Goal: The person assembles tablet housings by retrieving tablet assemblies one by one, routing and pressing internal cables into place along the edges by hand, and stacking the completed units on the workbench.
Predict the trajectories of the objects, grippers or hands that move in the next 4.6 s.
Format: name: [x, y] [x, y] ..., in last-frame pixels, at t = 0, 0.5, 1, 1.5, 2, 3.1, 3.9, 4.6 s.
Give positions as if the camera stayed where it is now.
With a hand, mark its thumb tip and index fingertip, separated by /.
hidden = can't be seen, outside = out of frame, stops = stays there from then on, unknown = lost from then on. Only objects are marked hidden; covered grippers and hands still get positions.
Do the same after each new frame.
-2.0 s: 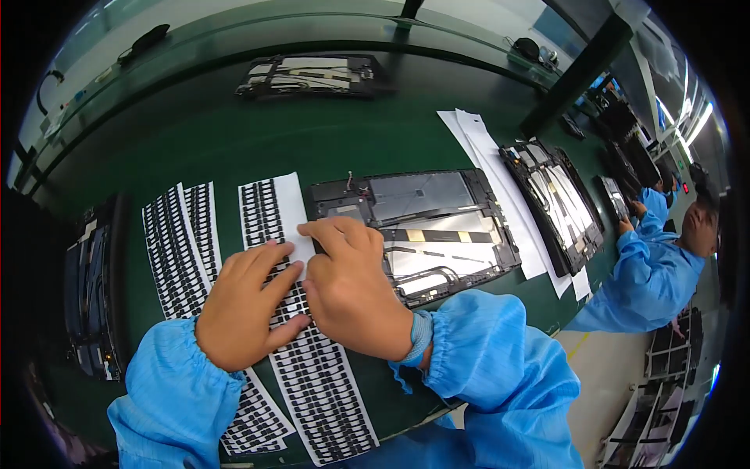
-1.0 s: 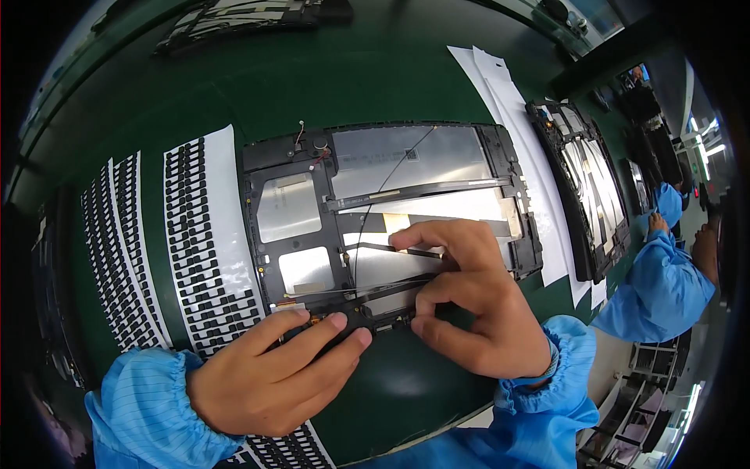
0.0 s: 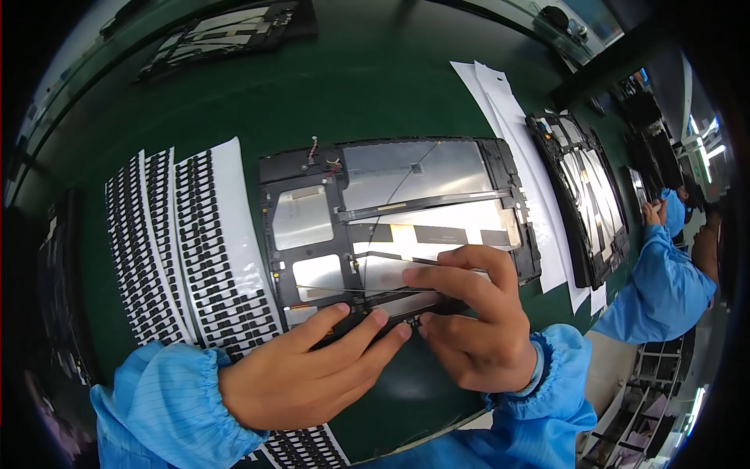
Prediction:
black tablet housing with silver panels: [396, 229] [413, 230] [413, 230] [405, 224] [409, 223] [419, 223] [412, 228] [44, 284]
left hand: [352, 370]/[371, 354] [245, 338]/[237, 282] [245, 337]/[231, 273] [408, 368]/[447, 332] [400, 364]/[424, 331] [437, 348]/[458, 322] [291, 303]/[276, 242] [107, 394]/[70, 382]
right hand: [437, 328]/[443, 325] [318, 316]/[316, 311] [256, 311]/[260, 299] [502, 291]/[503, 291] [507, 296]/[506, 295] [503, 298]/[510, 292] [508, 246]/[526, 220] [93, 138]/[86, 100]

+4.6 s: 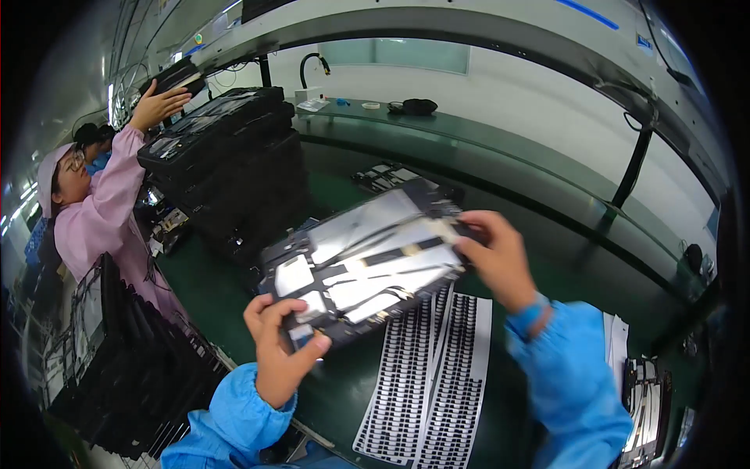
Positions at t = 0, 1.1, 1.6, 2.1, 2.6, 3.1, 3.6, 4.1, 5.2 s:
black tablet housing with silver panels: [366, 260] [315, 262] [325, 256] stops
black tablet housing with silver panels: [393, 178] [478, 217] [471, 219] [443, 212] [509, 192] [590, 371] [539, 381] stops
left hand: [327, 343]/[299, 305] [308, 330]/[265, 284] [374, 311]/[347, 242] [408, 202]/[391, 186] [469, 188]/[449, 153] [448, 399]/[474, 355] [443, 410]/[470, 373] [435, 410]/[469, 373] [477, 440]/[489, 439]
right hand: [458, 243]/[463, 219] [501, 255]/[503, 241] [494, 259]/[496, 244] [475, 247]/[498, 237] [560, 216]/[558, 217] [642, 408]/[639, 397] [554, 396]/[562, 382] [476, 393]/[480, 388] [534, 437]/[537, 435]

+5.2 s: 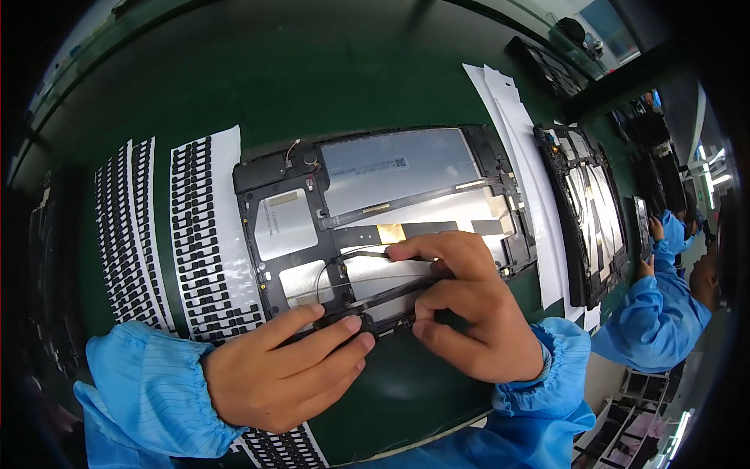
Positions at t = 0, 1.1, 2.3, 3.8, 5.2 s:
black tablet housing with silver panels: [384, 229] [385, 225] [417, 227] [406, 205] [394, 212]
left hand: [328, 376]/[349, 361] [346, 377]/[377, 348] [223, 321]/[226, 258] [419, 345]/[449, 318] [300, 340]/[279, 275]
right hand: [427, 328]/[430, 326] [432, 329]/[435, 326] [230, 302]/[234, 288] [505, 296]/[507, 289] [496, 225]/[510, 201]

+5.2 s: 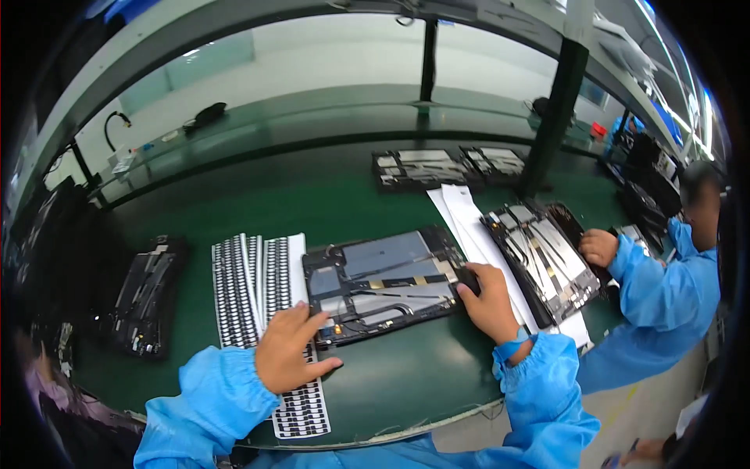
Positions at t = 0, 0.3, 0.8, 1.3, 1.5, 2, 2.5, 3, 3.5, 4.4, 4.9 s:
black tablet housing with silver panels: [384, 285] [364, 244] [146, 280] [157, 295] [158, 299] [155, 296] [142, 289] stops
black tablet housing with silver panels: [420, 168] [420, 168] [420, 168] [420, 168] [420, 168] [420, 168] [420, 168] [420, 168] [350, 185] [419, 285] [367, 285]
white sheet of black stickers: [291, 334] [291, 334] [291, 334] [291, 334] [291, 334] [291, 334] [291, 334] [276, 326] [277, 337] stops
left hand: [326, 361]/[316, 311] [304, 338]/[283, 301] [157, 354]/[133, 348] [123, 334]/[112, 330] [130, 330]/[110, 334] [132, 327]/[114, 331] [202, 368]/[171, 333] [243, 333]/[247, 300] [312, 202]/[290, 182] [278, 379]/[278, 318] [290, 360]/[291, 316]
right hand: [457, 285]/[465, 266] [465, 236]/[463, 217] [185, 220]/[182, 205] [175, 230]/[184, 225] [170, 229]/[183, 227] [167, 296]/[164, 291] [224, 242]/[210, 220] [310, 323]/[291, 313] [385, 184]/[404, 188] [493, 263]/[496, 256] [303, 337]/[301, 331]

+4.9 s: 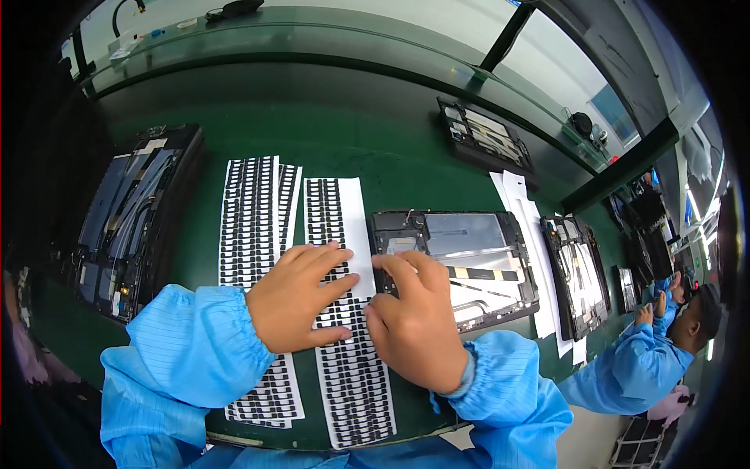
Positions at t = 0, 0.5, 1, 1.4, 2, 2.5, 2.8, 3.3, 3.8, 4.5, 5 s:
left hand: [343, 333]/[356, 280] [334, 325]/[350, 270] [406, 363]/[425, 344] [408, 365]/[421, 349] [420, 362]/[431, 353] [421, 360]/[442, 345] [344, 327]/[371, 286] [328, 333]/[344, 293] [330, 340]/[355, 290] [452, 352]/[481, 328] [460, 352]/[493, 328]
right hand: [380, 313]/[383, 307] [407, 298]/[411, 295] [474, 333]/[475, 329] [475, 332]/[478, 327] [479, 339]/[482, 326] [476, 332]/[478, 327] [452, 333]/[454, 323] [352, 309]/[359, 290] [474, 297]/[480, 292] [514, 313]/[516, 311] [512, 316]/[515, 311]

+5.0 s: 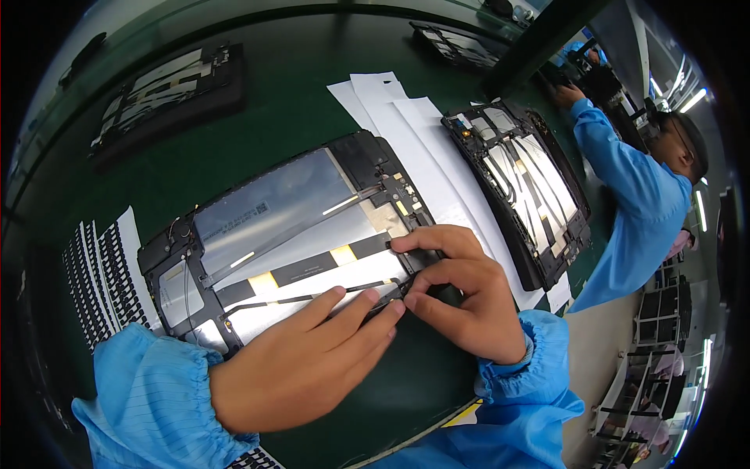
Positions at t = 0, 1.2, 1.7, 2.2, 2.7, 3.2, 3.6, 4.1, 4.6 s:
black tablet housing with silver panels: [288, 244] [291, 244] [313, 281] [197, 265] hidden [32, 349] stops
black tablet housing with silver panels: [164, 96] [164, 96] [164, 96] [164, 96] [164, 96] [49, 170] [119, 124] [111, 110] [297, 5]
white sheet of black stickers: [135, 307] [135, 307] [135, 307] [135, 307] [135, 307] [135, 307] [135, 307] [135, 307] [207, 367]
left hand: [343, 376]/[382, 333] [343, 367]/[384, 326] [223, 415]/[175, 357] [217, 419]/[155, 389] [80, 423]/[63, 424] unknown
right hand: [418, 301]/[418, 294] [418, 297]/[421, 289] [436, 241]/[448, 211] [424, 180]/[436, 115] [21, 235]/[22, 208] [97, 177]/[89, 156] [172, 140]/[163, 125] [201, 64]/[217, 66] outside

